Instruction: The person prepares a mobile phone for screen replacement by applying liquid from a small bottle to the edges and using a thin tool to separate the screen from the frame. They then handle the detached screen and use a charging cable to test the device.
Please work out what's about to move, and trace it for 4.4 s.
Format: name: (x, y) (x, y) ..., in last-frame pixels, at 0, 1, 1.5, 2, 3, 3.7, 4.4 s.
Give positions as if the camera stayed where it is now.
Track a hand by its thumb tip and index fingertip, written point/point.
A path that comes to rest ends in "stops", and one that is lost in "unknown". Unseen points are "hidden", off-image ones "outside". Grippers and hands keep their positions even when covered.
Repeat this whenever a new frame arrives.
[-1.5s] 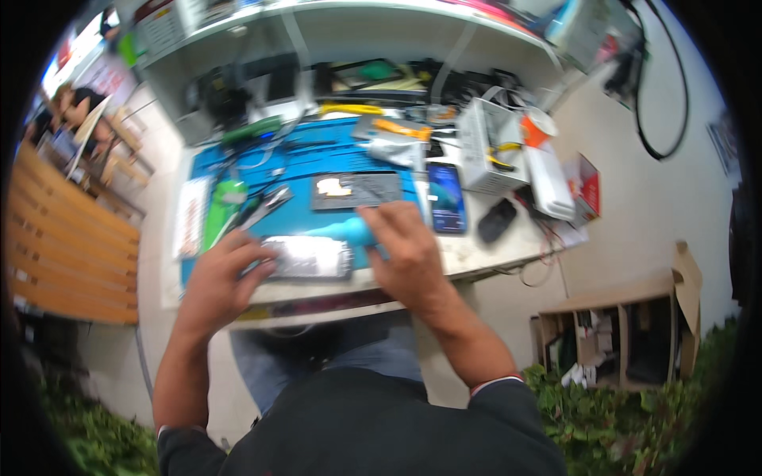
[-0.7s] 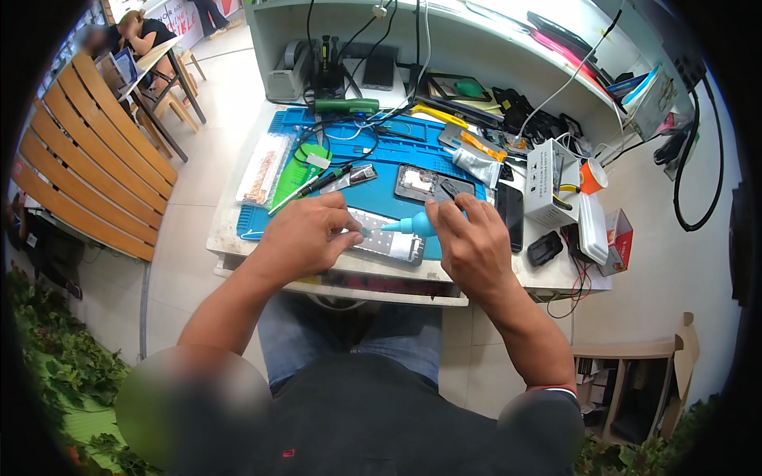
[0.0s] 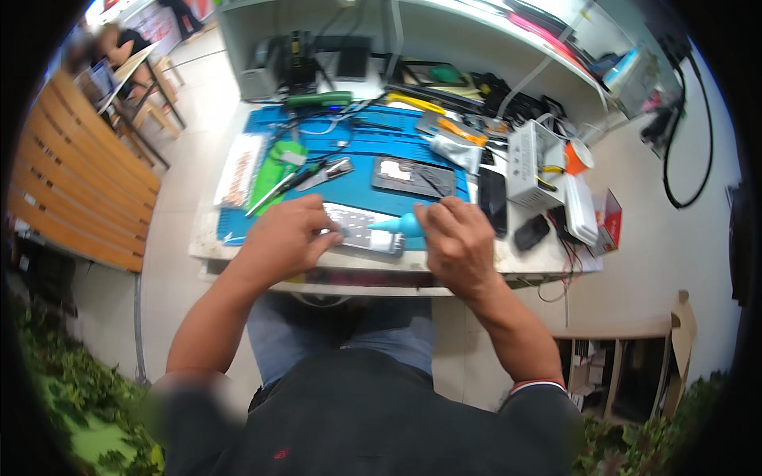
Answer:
small blue squeeze bottle: (410, 224) (513, 240) stops
phone frame with silver metal plate: (361, 230) (355, 233) (356, 233) (343, 247) (341, 249) (346, 247) (347, 248)
left hand: (339, 239)/(335, 230) (292, 204)/(291, 194) (288, 211)/(283, 207) (306, 219)/(305, 213) (307, 213)/(308, 208) (298, 207)/(297, 202) (308, 215)/(307, 210)
right hand: (430, 231)/(421, 208) (477, 285)/(508, 279) (381, 266)/(393, 217) (357, 283)/(385, 247) (358, 286)/(384, 249) (366, 285)/(387, 243) (372, 283)/(388, 241)

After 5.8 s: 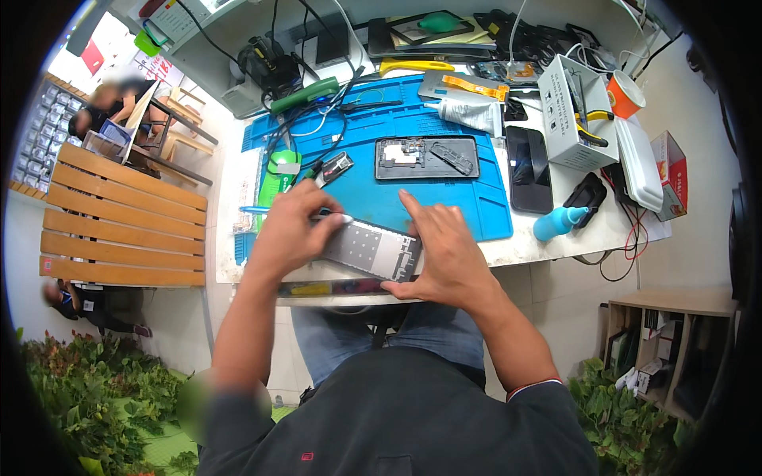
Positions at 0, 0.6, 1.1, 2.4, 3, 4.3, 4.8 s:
phone frame with silver metal plate: (370, 249) (384, 253) (385, 251) (359, 225) (384, 224) (378, 271) (380, 269)
thin blue pry tool: (255, 211) (293, 213) (284, 260) (300, 249) hidden (259, 275) hidden
left hand: (341, 220)/(337, 213) (380, 235)/(379, 226) (371, 230)/(369, 223) (393, 274)/(393, 261) (395, 274)/(352, 228) (338, 241)/(336, 236) (330, 225)/(328, 218)
right hand: (391, 287)/(405, 191) (391, 286)/(404, 190) (398, 285)/(423, 236) (404, 275)/(424, 229) (432, 196)/(397, 158) (401, 205)/(351, 208) (396, 205)/(347, 214)

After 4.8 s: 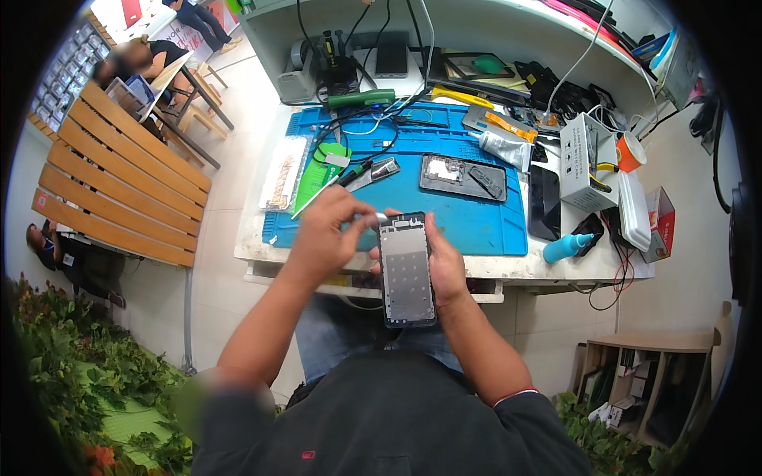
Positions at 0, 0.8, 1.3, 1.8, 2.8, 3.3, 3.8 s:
left hand: (371, 219)/(371, 213) (376, 210)/(375, 203) (377, 223)/(375, 217) (352, 225)/(348, 222) (384, 222)/(383, 216) (368, 198)/(365, 193) (370, 219)/(366, 215)

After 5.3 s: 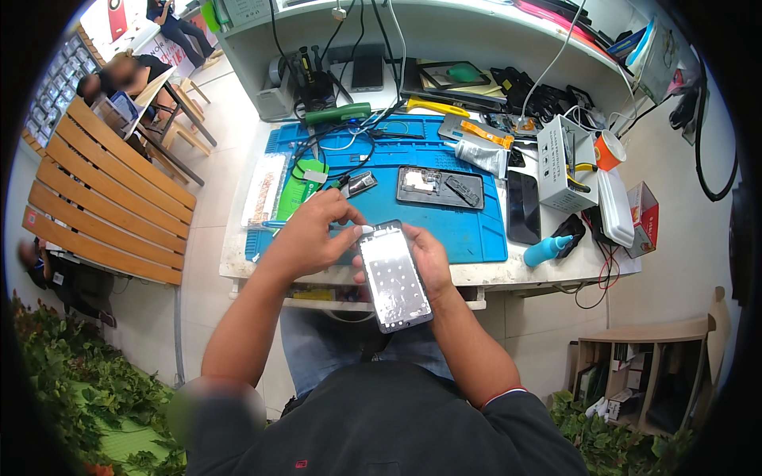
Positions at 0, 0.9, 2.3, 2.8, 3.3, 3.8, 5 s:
phone frame with silver metal plate: (393, 276) (394, 275) (397, 288) (392, 285) (402, 315) (420, 227) (439, 228)
thin blue pry tool: (274, 225) hidden (339, 178) (322, 173) (364, 220) hidden hidden
left hand: (358, 231)/(358, 224) (362, 224)/(360, 218) (382, 246)/(392, 236) (375, 237)/(387, 230) (415, 299)/(430, 293) (355, 268)/(354, 259) (389, 276)/(391, 268)
right hand: (402, 226)/(361, 230) (401, 226)/(361, 229) (423, 207)/(352, 232) (420, 204)/(350, 228) (425, 199)/(362, 215) (496, 208)/(425, 170) (521, 236)/(464, 176)

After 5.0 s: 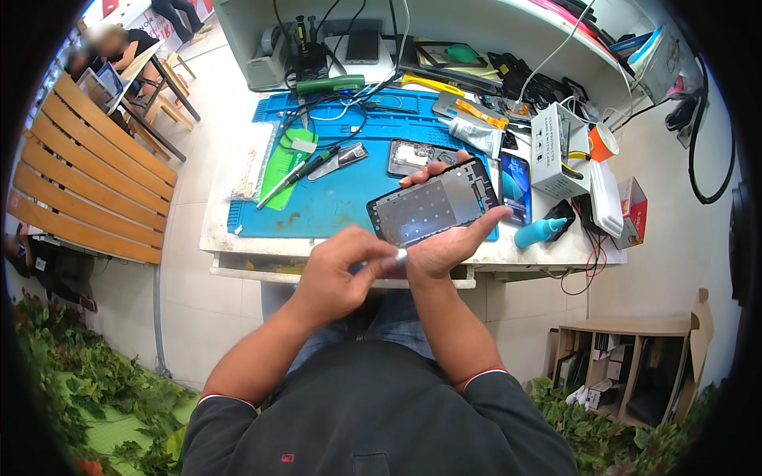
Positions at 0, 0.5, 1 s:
left hand: (380, 251)/(382, 242) (353, 217)/(355, 210) (343, 215)/(340, 211)
right hand: (518, 216)/(462, 152) (514, 202)/(461, 155) (510, 198)/(460, 159)

